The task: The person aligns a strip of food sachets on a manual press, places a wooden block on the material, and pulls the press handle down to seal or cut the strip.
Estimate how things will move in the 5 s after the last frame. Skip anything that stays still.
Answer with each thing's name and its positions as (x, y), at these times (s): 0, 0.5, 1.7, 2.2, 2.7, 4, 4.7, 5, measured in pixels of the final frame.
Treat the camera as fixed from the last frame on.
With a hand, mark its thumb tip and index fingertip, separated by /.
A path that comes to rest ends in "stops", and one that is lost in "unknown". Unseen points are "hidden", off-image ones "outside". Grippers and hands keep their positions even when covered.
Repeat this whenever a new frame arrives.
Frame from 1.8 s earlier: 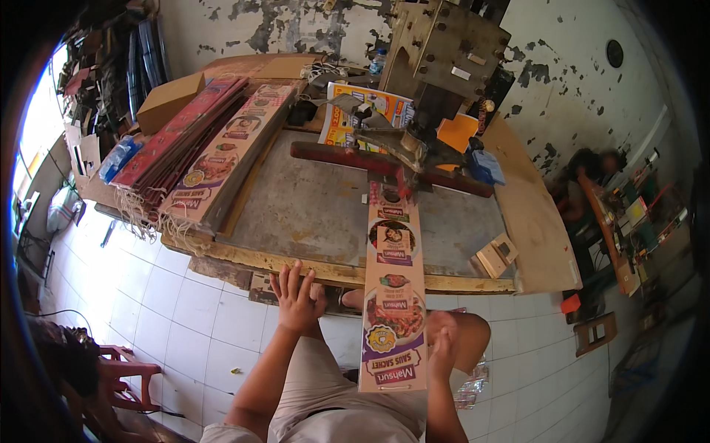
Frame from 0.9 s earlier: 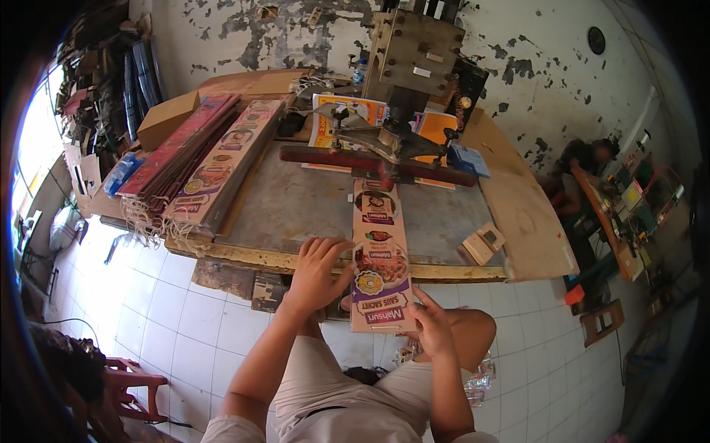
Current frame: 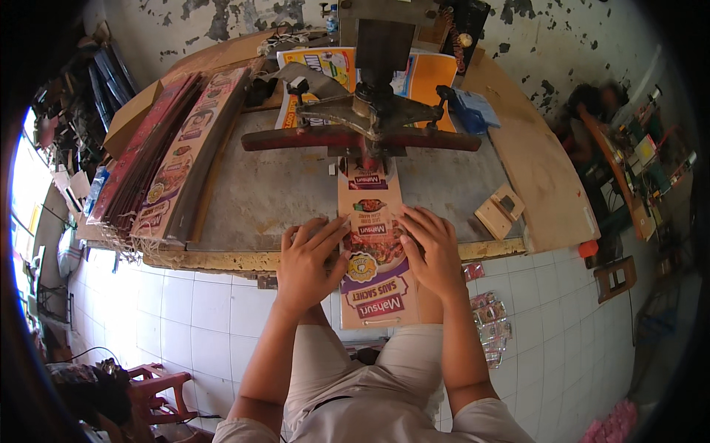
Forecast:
left hand: (345, 253)/(344, 228) (342, 252)/(344, 226) (344, 252)/(344, 229) (344, 252)/(345, 228) (345, 252)/(345, 228) (337, 258)/(343, 235) (335, 272)/(340, 250) (335, 271)/(338, 250)

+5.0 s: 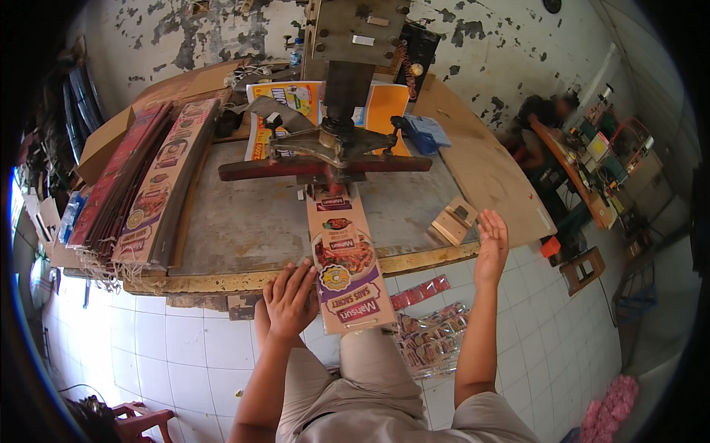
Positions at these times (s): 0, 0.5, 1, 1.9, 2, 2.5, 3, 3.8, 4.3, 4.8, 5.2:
wooden block: (454, 220) (454, 220) (454, 221) (346, 259) stops
right hand: (485, 231)/(490, 210) (488, 241)/(497, 229) (449, 242)/(454, 228) (370, 292)/(367, 277) (394, 276)/(398, 257) (428, 250)/(433, 238) (425, 246)/(433, 230) (396, 213)/(401, 201) (358, 244)/(347, 228) (356, 256)/(347, 234) (350, 262)/(345, 228)

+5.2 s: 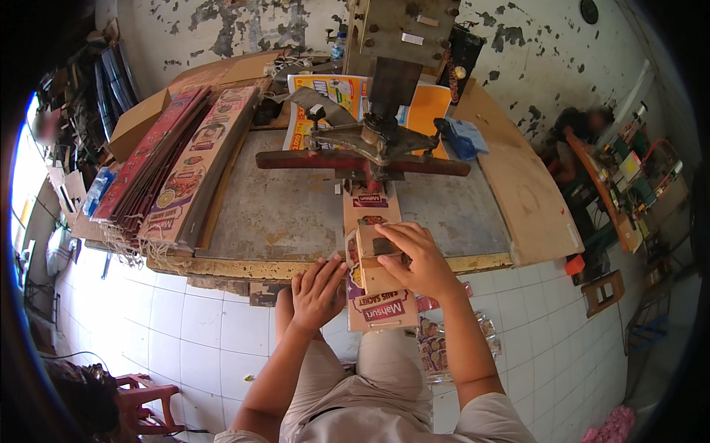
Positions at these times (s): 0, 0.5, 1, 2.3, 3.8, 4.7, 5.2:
wooden block: (377, 259) (375, 261) (375, 261) (381, 258) (379, 258) (367, 209) (368, 206)
left hand: (335, 284)/(343, 264) (334, 284)/(341, 265) (334, 283)/(341, 265) (337, 283)/(342, 265) (348, 287)/(348, 263) (349, 284)/(349, 262) (342, 286)/(348, 264)
right hand: (381, 261)/(380, 226) (380, 264)/(375, 230) (380, 262)/(374, 233) (401, 265)/(405, 237) (389, 297)/(388, 274) (375, 222)/(375, 204) (378, 225)/(378, 207)

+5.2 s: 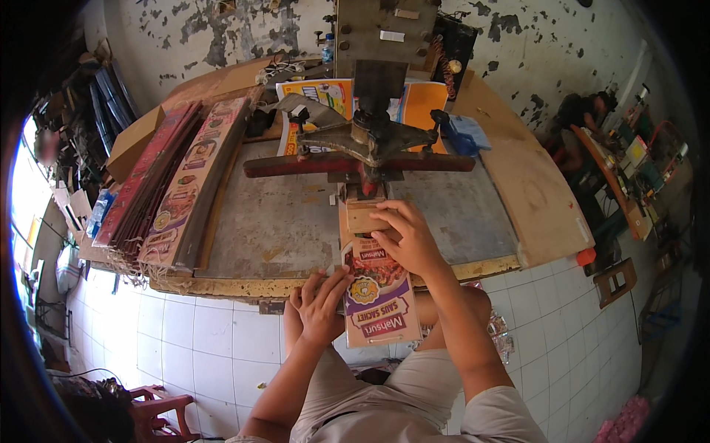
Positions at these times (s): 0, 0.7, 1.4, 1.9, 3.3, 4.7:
left hand: (344, 299)/(348, 276) (350, 301)/(348, 281) (343, 296)/(345, 280) (344, 295)/(344, 280) (336, 310)/(345, 277) (334, 232)/(335, 221)
right hand: (377, 235)/(375, 216) (380, 234)/(378, 216) (397, 225)/(392, 209) (396, 224)/(393, 208) (384, 229)/(385, 207) (383, 229)/(384, 207)

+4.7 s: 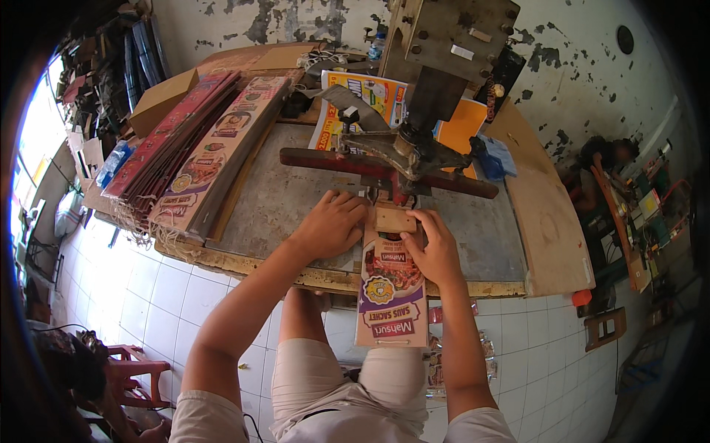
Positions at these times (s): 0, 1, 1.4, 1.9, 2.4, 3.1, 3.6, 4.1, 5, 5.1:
wooden block: (394, 218) (395, 219) (391, 220) (481, 260) (509, 258) stops
left hand: (357, 229)/(359, 217) (354, 229)/(362, 217) (350, 238)/(370, 219) (317, 296)/(316, 273) (322, 293)/(315, 274) stops
right hand: (406, 235)/(411, 213) (406, 234)/(411, 214) (403, 240)/(410, 221) (476, 294)/(488, 286) (457, 296)/(474, 280) (430, 302)/(449, 285) stops

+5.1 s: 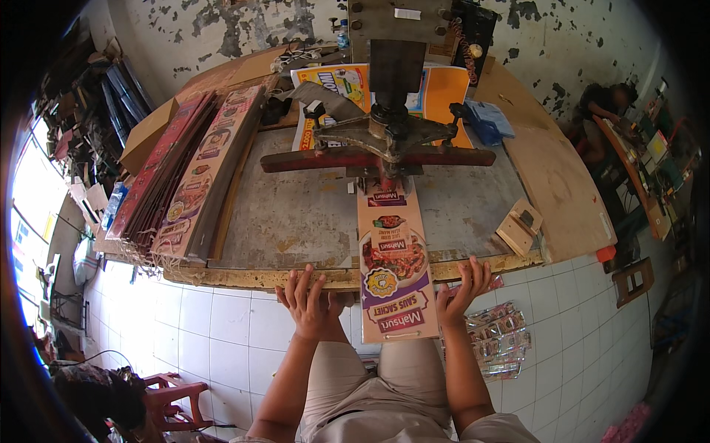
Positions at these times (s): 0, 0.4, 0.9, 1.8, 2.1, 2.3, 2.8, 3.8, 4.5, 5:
printed Mahsuri sachet display strip: (392, 236) (392, 236) (392, 236) (392, 236) (391, 237) (393, 236) (398, 210) (404, 205) (405, 189) (400, 183)
left hand: (330, 291)/(319, 276) (330, 291)/(320, 277) (330, 291)/(320, 277) (333, 292)/(325, 278) (328, 292)/(322, 273) (324, 269)/(320, 250) (358, 155)/(360, 142) (355, 117)/(357, 117) (363, 99)/(369, 102) (359, 100)/(365, 100)

